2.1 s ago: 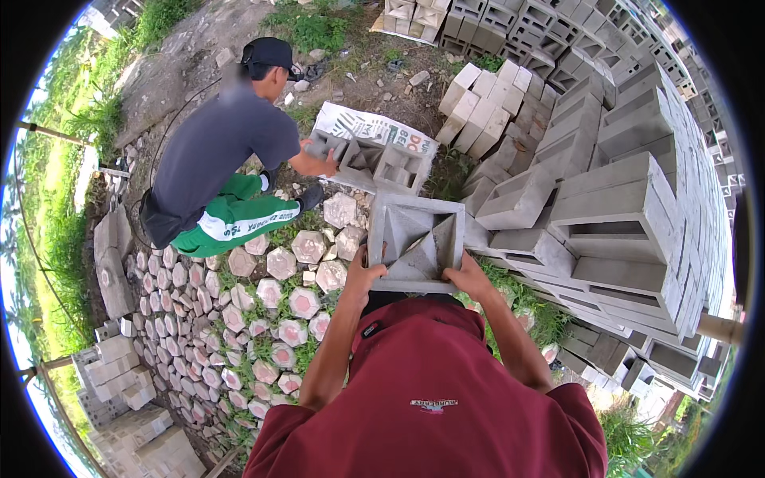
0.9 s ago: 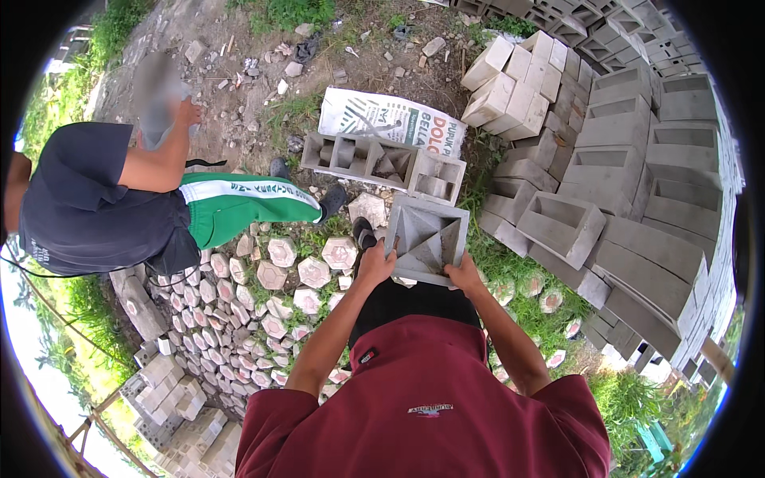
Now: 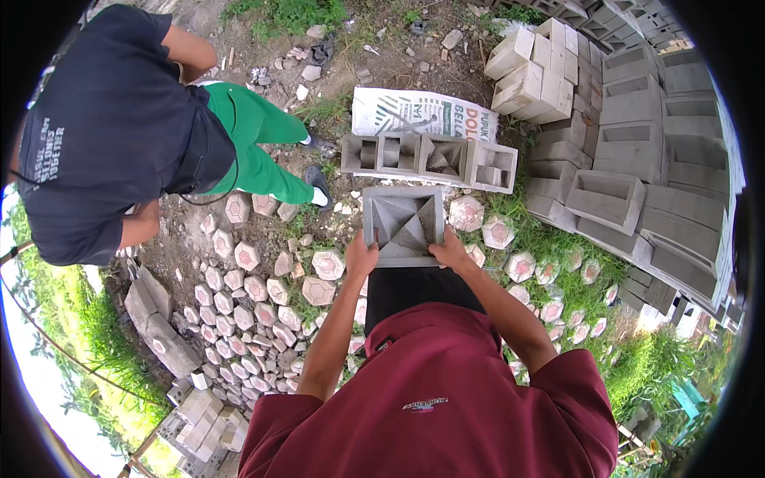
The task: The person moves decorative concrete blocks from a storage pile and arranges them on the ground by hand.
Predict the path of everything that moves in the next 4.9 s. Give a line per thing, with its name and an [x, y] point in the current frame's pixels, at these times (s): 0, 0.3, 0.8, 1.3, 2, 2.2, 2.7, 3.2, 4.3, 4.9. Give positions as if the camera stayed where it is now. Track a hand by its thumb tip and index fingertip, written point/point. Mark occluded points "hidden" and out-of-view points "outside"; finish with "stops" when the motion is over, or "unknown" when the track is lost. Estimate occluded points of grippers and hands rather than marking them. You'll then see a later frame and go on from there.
gray concrete block with triangular pattern: [403, 225] [396, 220] [376, 186] [395, 164] [396, 154] [395, 157] [402, 156] [402, 150] [402, 150] hidden
left hand: [374, 244]/[363, 230] [365, 235]/[358, 217] [349, 193]/[346, 179] [373, 173]/[371, 164] [379, 166]/[374, 153] [377, 164]/[370, 151] [386, 160]/[381, 150] [384, 162]/[383, 155] [502, 284]/[497, 287] [556, 383]/[556, 382]
right hand: [433, 241]/[441, 217] [423, 243]/[434, 218] [396, 212]/[409, 196] [413, 182]/[420, 172] [416, 171]/[421, 165] [405, 183]/[413, 187] [408, 174]/[412, 180] [413, 179]/[412, 183] [480, 334]/[473, 331] [509, 406]/[506, 404]

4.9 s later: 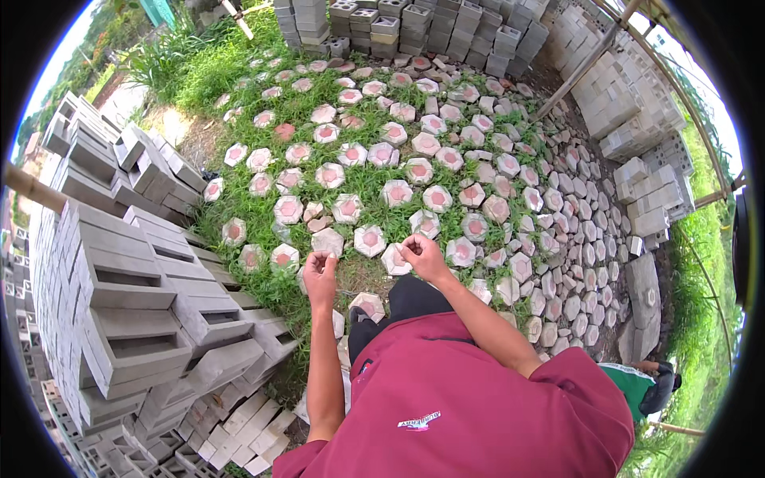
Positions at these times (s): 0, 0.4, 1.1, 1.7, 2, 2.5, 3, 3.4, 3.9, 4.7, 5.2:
left hand: [332, 254]/[331, 255] [350, 167]/[350, 168] [366, 70]/[366, 72] [374, 23]/[373, 25] [387, 17]/[386, 19] [412, 7]/[412, 8] outside outside outside outside outside
right hand: [401, 248]/[403, 249] [413, 174]/[413, 178] [402, 75]/[403, 78] [421, 49]/[422, 51] [440, 39]/[442, 42] [440, 18]/[444, 20] [452, 4]/[455, 9] outside/[451, 4] outside outside outside

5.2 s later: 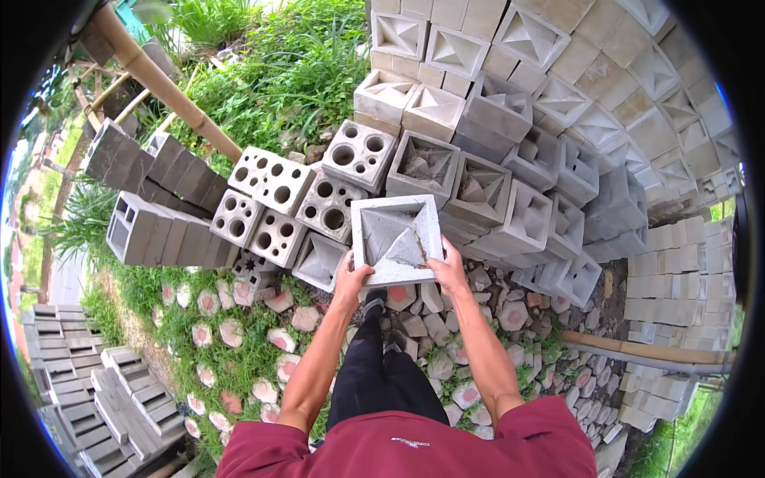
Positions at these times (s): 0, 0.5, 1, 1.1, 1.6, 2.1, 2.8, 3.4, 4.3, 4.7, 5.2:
light gray concrete block with triangular pattern: [397, 239] [342, 356] outside outside outside outside outside outside outside outside outside
left hand: [370, 269]/[366, 251] [333, 389]/[319, 361] outside/[253, 476] outside outside outside outside outside outside outside outside
right hand: [429, 258]/[431, 231] [402, 357]/[393, 313] outside/[222, 432] outside/[207, 439] outside outside outside outside outside outside outside

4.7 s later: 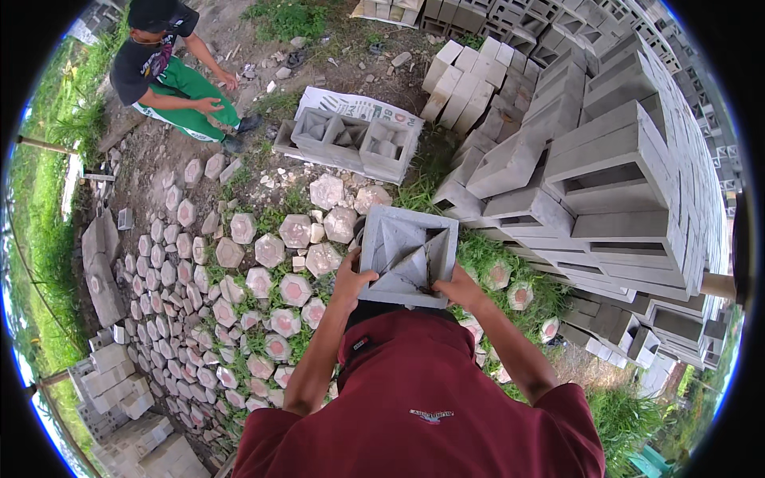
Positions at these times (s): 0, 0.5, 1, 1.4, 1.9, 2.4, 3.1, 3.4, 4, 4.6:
light gray concrete block with triangular pattern: [408, 256] [387, 165] [393, 134] [391, 134] [390, 131] [391, 129] [391, 129] [391, 129] hidden hidden
left hand: [377, 275]/[367, 248] [360, 186]/[359, 175] [371, 146]/[370, 139] [368, 147]/[367, 139] [371, 150]/[366, 142] [371, 171]/[369, 168] [441, 171]/[433, 171] [505, 262]/[502, 259] [508, 389]/[505, 386] [493, 432]/[491, 428]
right hand: [438, 286]/[442, 260] [407, 202]/[424, 185] [408, 160]/[422, 149] [404, 160]/[418, 149] [402, 160]/[418, 152] [401, 184]/[405, 188] [463, 228]/[461, 236] [471, 324]/[466, 327] [468, 415]/[463, 412] [447, 436]/[444, 434]

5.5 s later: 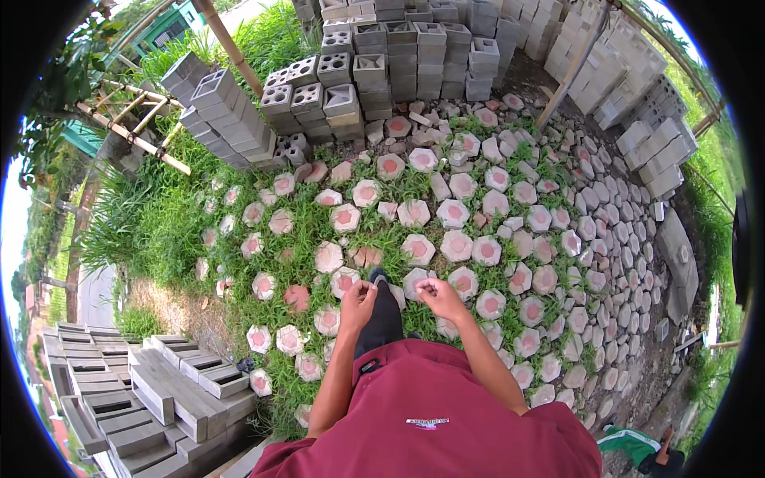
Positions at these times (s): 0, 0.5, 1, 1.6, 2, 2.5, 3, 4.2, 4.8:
gray concrete block with curved openings: [430, 33] [430, 33] [430, 33] [430, 33] [430, 33] [430, 33] [430, 33] [431, 31] [443, 49]
left hand: [375, 285]/[374, 289] [361, 173]/[360, 178] [374, 126]/[372, 130] [420, 89]/[418, 92] [427, 70]/[426, 72] [420, 48]/[419, 51] [420, 41]/[417, 52] [425, 42]/[425, 47] [437, 58]/[429, 62]
right hand: [421, 289]/[420, 287] [419, 192]/[419, 191] [444, 139]/[444, 139] [451, 109]/[451, 111] [459, 98]/[460, 101] [451, 61]/[456, 68] [442, 41]/[452, 56] [442, 43]/[446, 47] [457, 64]/[463, 71]

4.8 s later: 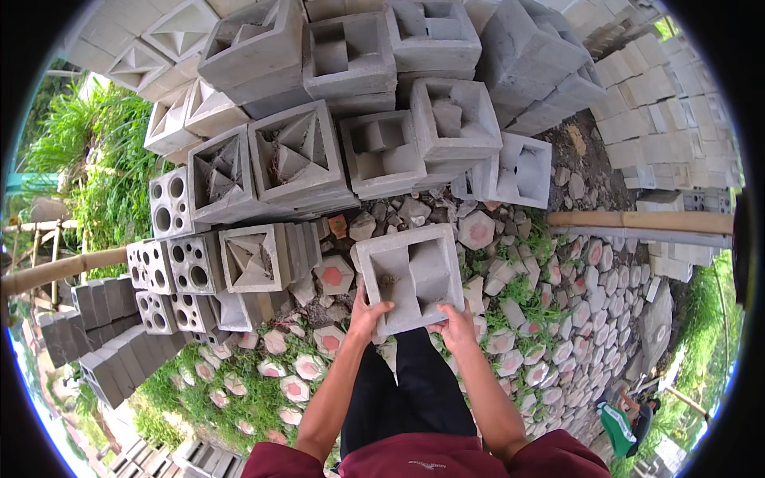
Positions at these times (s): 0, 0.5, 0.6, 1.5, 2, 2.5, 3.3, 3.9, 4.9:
gray concrete block with curved openings: [411, 280] [406, 373] [405, 390] outside outside outside outside outside outside
left hand: [392, 304]/[376, 278] [370, 384]/[365, 351] [366, 393]/[362, 358] outside outside outside outside outside outside
right hand: [440, 307]/[452, 293] [452, 393]/[452, 370] [443, 397]/[442, 373] outside outside outside outside outside outside

